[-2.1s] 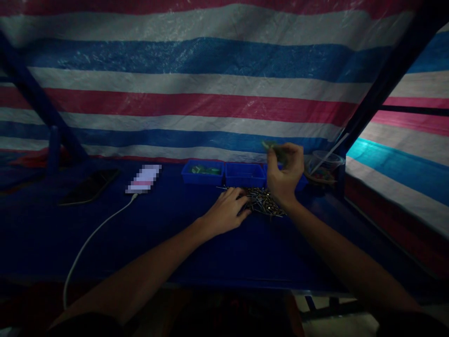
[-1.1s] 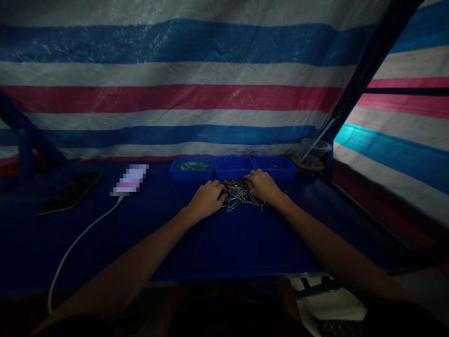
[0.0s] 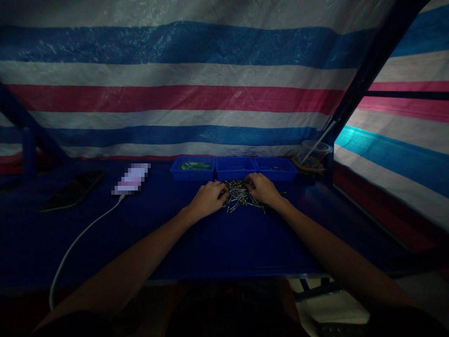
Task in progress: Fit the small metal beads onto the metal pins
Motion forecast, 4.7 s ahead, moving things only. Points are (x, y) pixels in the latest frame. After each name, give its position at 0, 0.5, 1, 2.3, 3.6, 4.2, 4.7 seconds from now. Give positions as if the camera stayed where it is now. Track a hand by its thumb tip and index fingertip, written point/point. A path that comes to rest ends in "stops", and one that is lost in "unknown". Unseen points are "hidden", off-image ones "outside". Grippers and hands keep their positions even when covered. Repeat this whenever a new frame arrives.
metal pin with bead: hidden hidden hidden (235, 186) (236, 184) (235, 185) (285, 132)
left hand: (228, 194)/(227, 194) (228, 190)/(228, 191) (231, 193)/(233, 193) (235, 189)/(239, 189) (236, 191)/(242, 185) (234, 184)/(237, 192) (225, 188)/(236, 190)
right hand: (248, 185)/(246, 184) (248, 182)/(248, 183) (248, 187)/(246, 185) (236, 189)/(235, 186) (236, 186)/(236, 183) (238, 189)/(235, 187) (278, 139)/(275, 139)

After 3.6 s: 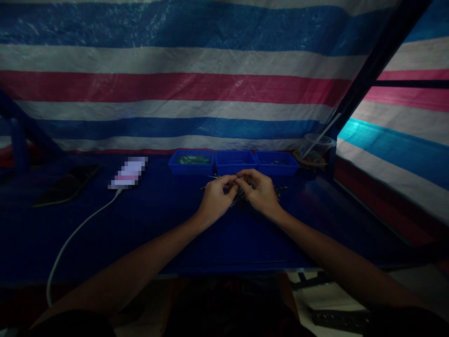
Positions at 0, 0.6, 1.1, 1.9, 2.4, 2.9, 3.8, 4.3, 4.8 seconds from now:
metal pin with bead: (236, 178) (235, 179) (289, 124) hidden hidden hidden hidden hidden hidden
left hand: (236, 186)/(242, 179) (235, 179)/(237, 186) (225, 182)/(236, 185) (228, 195)/(243, 194) (236, 184)/(236, 179) (233, 179)/(233, 188) (223, 178)/(223, 179) (226, 178)/(226, 175) (231, 183)/(232, 181)
right hand: (236, 180)/(236, 177) (239, 183)/(235, 181) (282, 131)/(278, 131) (267, 174)/(265, 173) (241, 177)/(240, 179) (249, 173)/(247, 175) (244, 182)/(239, 182) (235, 168)/(239, 173) (234, 174)/(234, 182)

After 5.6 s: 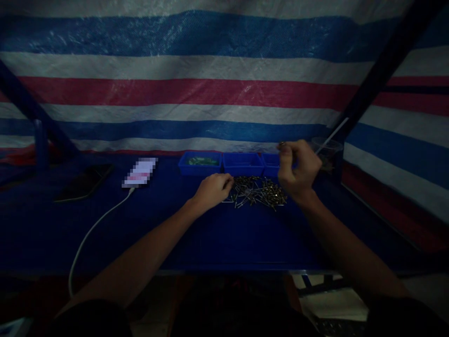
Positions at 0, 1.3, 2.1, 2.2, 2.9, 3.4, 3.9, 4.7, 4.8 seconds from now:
left hand: (232, 183)/(234, 186) (237, 178)/(237, 190) (237, 175)/(238, 187) (237, 173)/(234, 189) (237, 179)/(234, 191) (236, 176)/(232, 190) (236, 174)/(232, 188) (236, 181)/(234, 183) (238, 182)/(235, 183)
right hand: (284, 148)/(274, 152) (240, 181)/(235, 184) (242, 184)/(235, 178) (242, 185)/(237, 181) (243, 188)/(238, 188) (240, 183)/(239, 187) (240, 184)/(237, 187) (239, 181)/(239, 169) (237, 192)/(235, 179)

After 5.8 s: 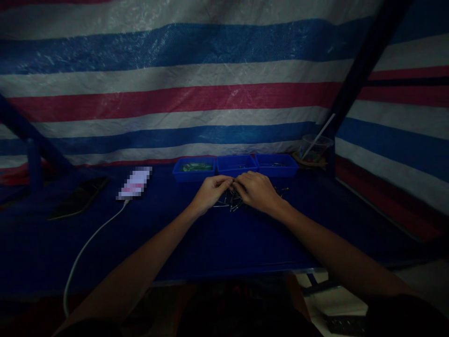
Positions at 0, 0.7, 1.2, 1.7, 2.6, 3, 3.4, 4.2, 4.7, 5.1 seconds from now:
left hand: (233, 180)/(237, 182) (228, 187)/(229, 184) (226, 179)/(227, 183) (228, 177)/(228, 182) (223, 193)/(223, 196) (232, 182)/(231, 193) (232, 182)/(230, 193) (224, 185)/(218, 183) (227, 183)/(227, 182) (226, 189)/(228, 187)
right hand: (236, 184)/(237, 187) (244, 162)/(247, 159) (233, 189)/(232, 179) (231, 183)/(231, 184) (252, 152)/(255, 144) (237, 190)/(236, 189) (245, 179)/(247, 186) (238, 179)/(236, 178) (254, 172)/(254, 164) (249, 173)/(249, 168)

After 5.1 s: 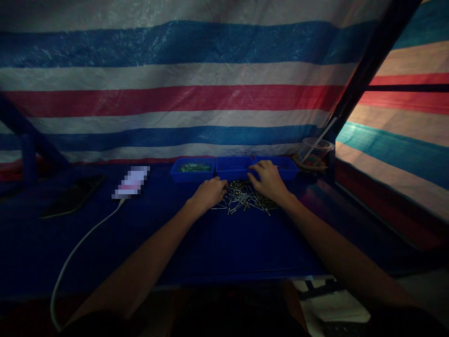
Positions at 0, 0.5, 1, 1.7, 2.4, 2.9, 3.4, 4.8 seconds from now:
metal pin with bead: hidden (228, 185) (260, 154) hidden hidden hidden hidden hidden
left hand: (225, 191)/(226, 189) (226, 188)/(226, 180) (221, 182)/(225, 180) (224, 183)/(225, 177) (226, 179)/(228, 177) (231, 184)/(229, 187) (237, 179)/(234, 189) (236, 183)/(235, 178)
right hand: (248, 175)/(248, 170) (233, 190)/(230, 185) (259, 158)/(254, 160) (231, 187)/(230, 185) (243, 160)/(239, 159) (242, 179)/(245, 177) (239, 186)/(239, 183) (240, 188)/(239, 186)

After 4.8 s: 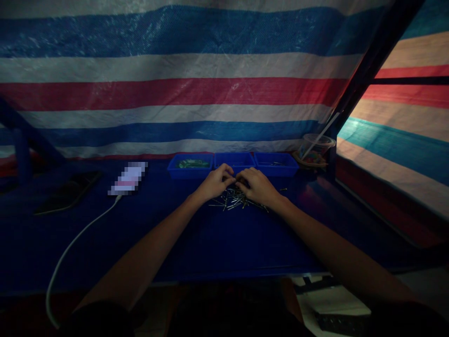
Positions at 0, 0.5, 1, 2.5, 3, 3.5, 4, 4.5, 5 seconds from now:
metal pin with bead: (235, 179) (255, 149) hidden hidden hidden hidden hidden hidden hidden
metal pin with bead: hidden hidden hidden (235, 177) (246, 166) hidden hidden hidden hidden
metal pin with bead: hidden hidden hidden hidden hidden hidden (234, 178) (239, 171) (292, 129)
left hand: (234, 180)/(234, 175) (234, 184)/(236, 185) (235, 189)/(237, 187) (234, 176)/(232, 180) (237, 179)/(234, 185) (232, 194)/(232, 196) (235, 177)/(233, 182) (239, 180)/(238, 175) (235, 178)/(239, 179)
right hand: (238, 184)/(237, 183) (258, 150)/(255, 154) (244, 172)/(249, 176) (238, 183)/(237, 182) (250, 165)/(252, 175) (243, 164)/(245, 162) (236, 181)/(235, 182) (238, 171)/(241, 174) (306, 124)/(290, 133)

